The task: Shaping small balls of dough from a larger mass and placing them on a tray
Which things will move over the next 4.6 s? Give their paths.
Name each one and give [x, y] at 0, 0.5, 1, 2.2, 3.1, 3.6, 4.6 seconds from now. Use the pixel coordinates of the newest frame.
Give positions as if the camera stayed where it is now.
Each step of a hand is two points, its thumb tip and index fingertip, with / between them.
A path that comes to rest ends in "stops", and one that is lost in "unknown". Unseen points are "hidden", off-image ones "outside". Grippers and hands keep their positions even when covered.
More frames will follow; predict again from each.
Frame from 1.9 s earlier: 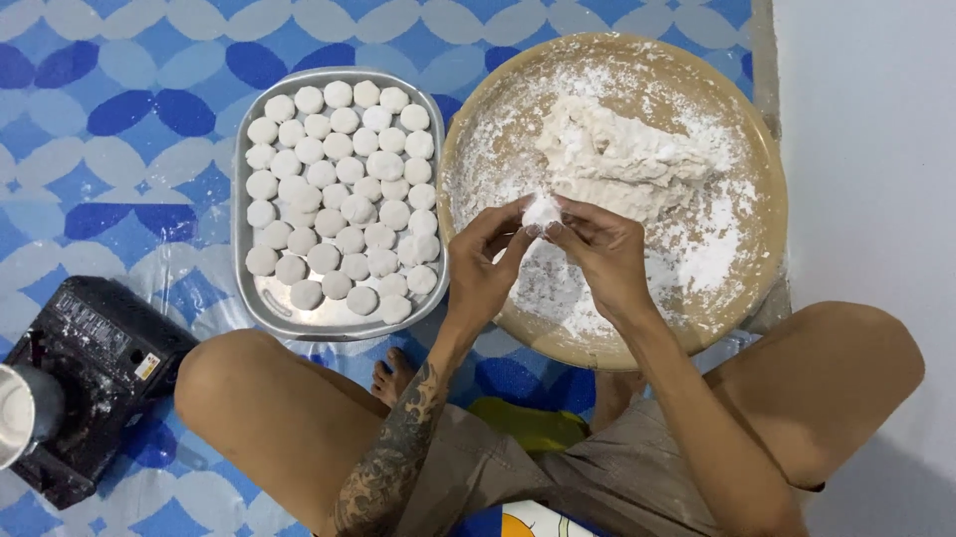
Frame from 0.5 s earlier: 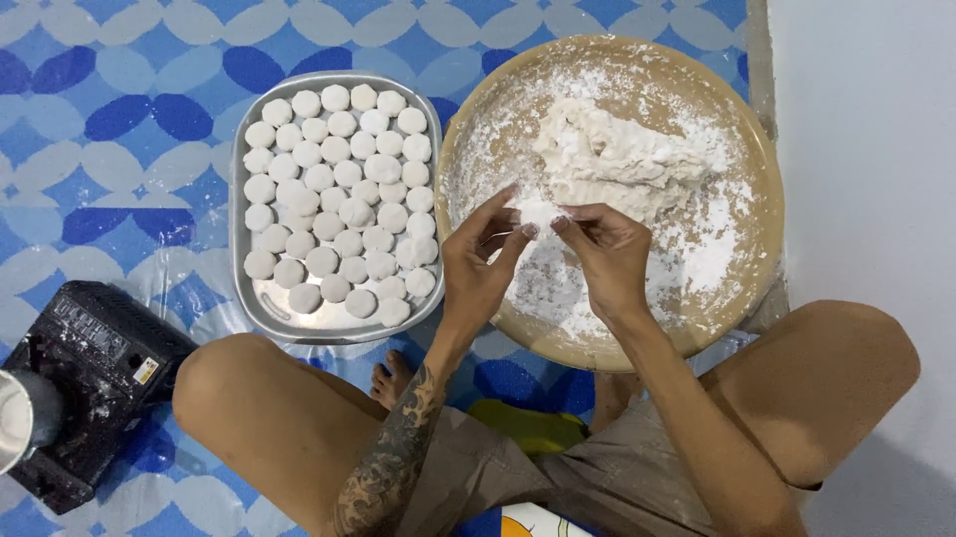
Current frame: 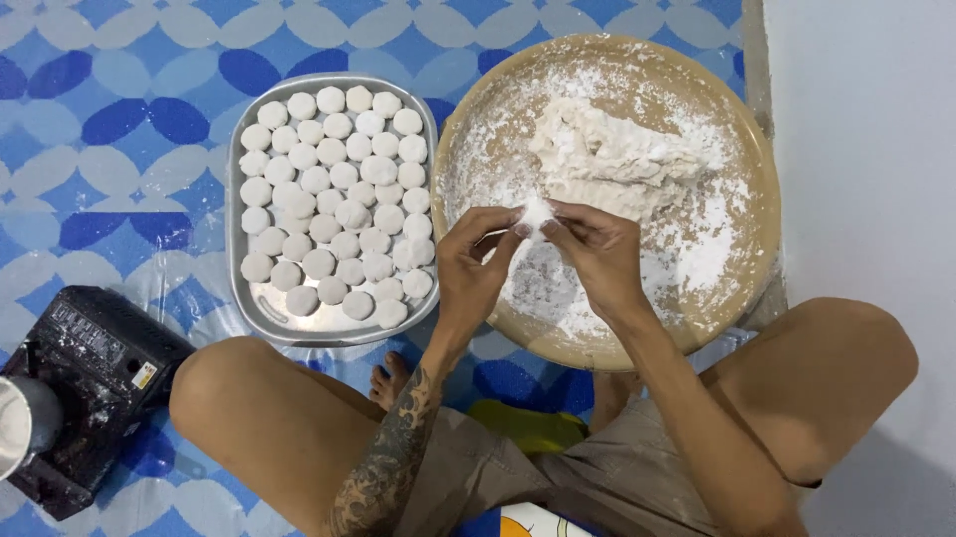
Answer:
left hand: [526, 227]/[523, 213] [530, 231]/[526, 214] [527, 226]/[523, 202] [526, 224]/[524, 203] [529, 228]/[519, 194] [529, 224]/[527, 201] [525, 222]/[526, 198]

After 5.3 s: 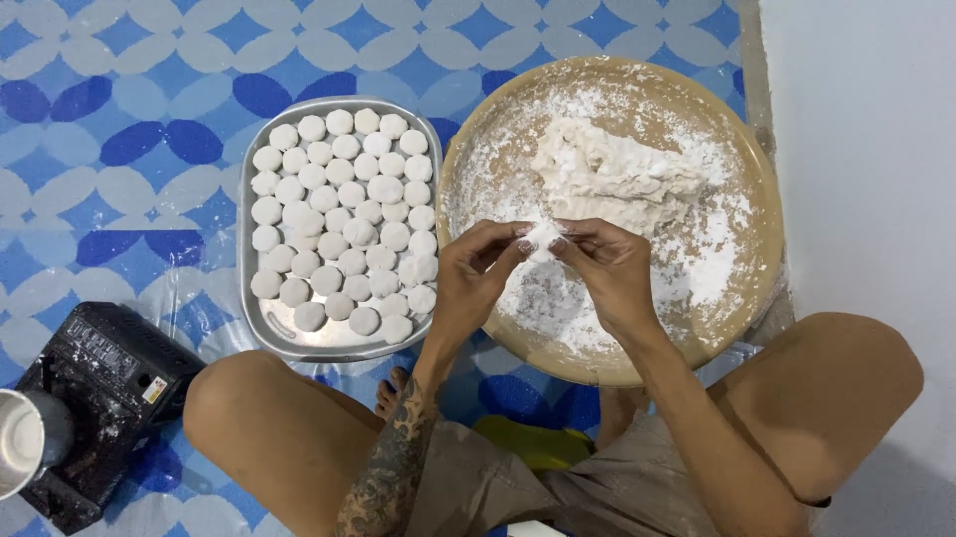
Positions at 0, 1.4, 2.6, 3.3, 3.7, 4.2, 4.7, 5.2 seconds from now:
left hand: [531, 245]/[532, 228] [532, 242]/[532, 223] [528, 234]/[516, 211] [529, 243]/[537, 214] [530, 243]/[529, 225] stops

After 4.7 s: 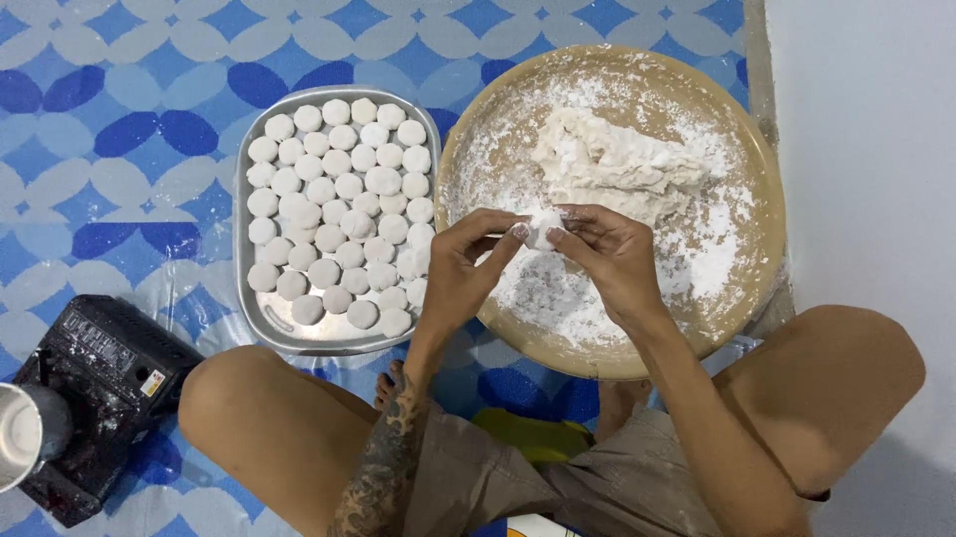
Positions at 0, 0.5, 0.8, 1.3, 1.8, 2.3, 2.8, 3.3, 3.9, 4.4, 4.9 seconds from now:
right hand: [551, 234]/[557, 215] [542, 241]/[548, 211] [553, 240]/[560, 219] [552, 237]/[558, 198] [557, 226]/[565, 217] [555, 227]/[561, 219] [557, 231]/[562, 225] [555, 234]/[557, 236] [553, 227]/[556, 223] stops

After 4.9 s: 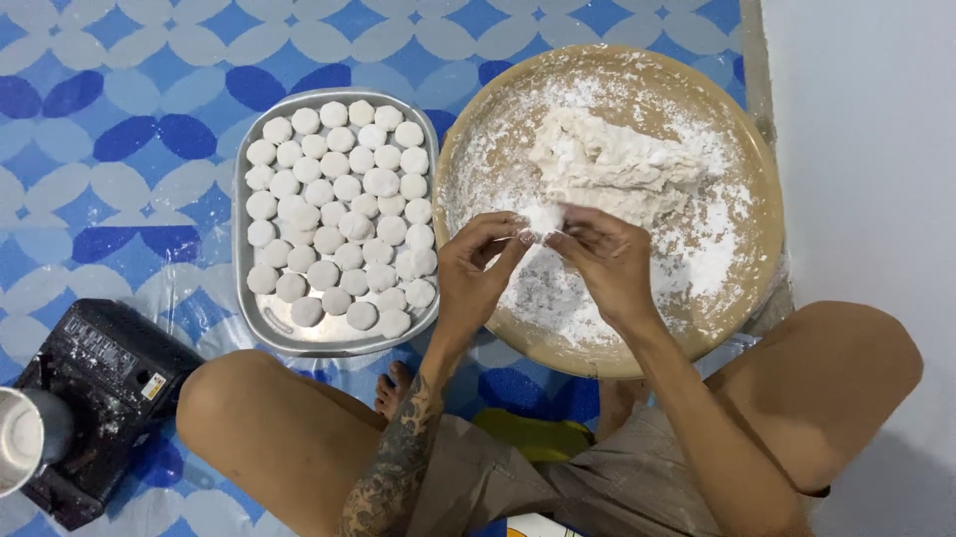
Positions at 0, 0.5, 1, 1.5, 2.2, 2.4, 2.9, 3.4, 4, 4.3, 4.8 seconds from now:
left hand: [531, 236]/[525, 226] [536, 239]/[533, 219] [535, 240]/[532, 228] [530, 236]/[526, 227] [529, 230]/[535, 216] [536, 247]/[530, 219] [534, 241]/[533, 223] [533, 237]/[526, 228] [538, 231]/[533, 213] [549, 240]/[542, 229] [542, 246]/[555, 209]
right hand: [546, 238]/[557, 217] [543, 240]/[555, 221] [541, 242]/[552, 223] [546, 239]/[562, 217] [544, 242]/[557, 215] [548, 239]/[554, 218] [559, 237]/[557, 218] [543, 251]/[550, 218] [564, 226]/[562, 205] [559, 230]/[565, 206] [554, 236]/[560, 220]

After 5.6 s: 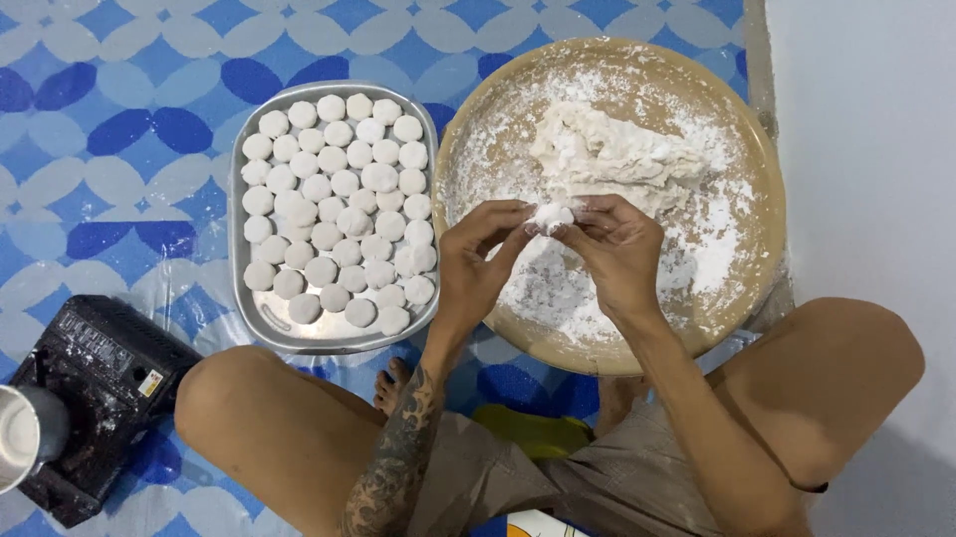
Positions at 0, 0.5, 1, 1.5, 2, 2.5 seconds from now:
right hand: [555, 225]/[572, 203] [566, 217]/[575, 205] [557, 219]/[565, 209] [546, 225]/[553, 208] [549, 226]/[558, 214] [547, 225]/[553, 206]

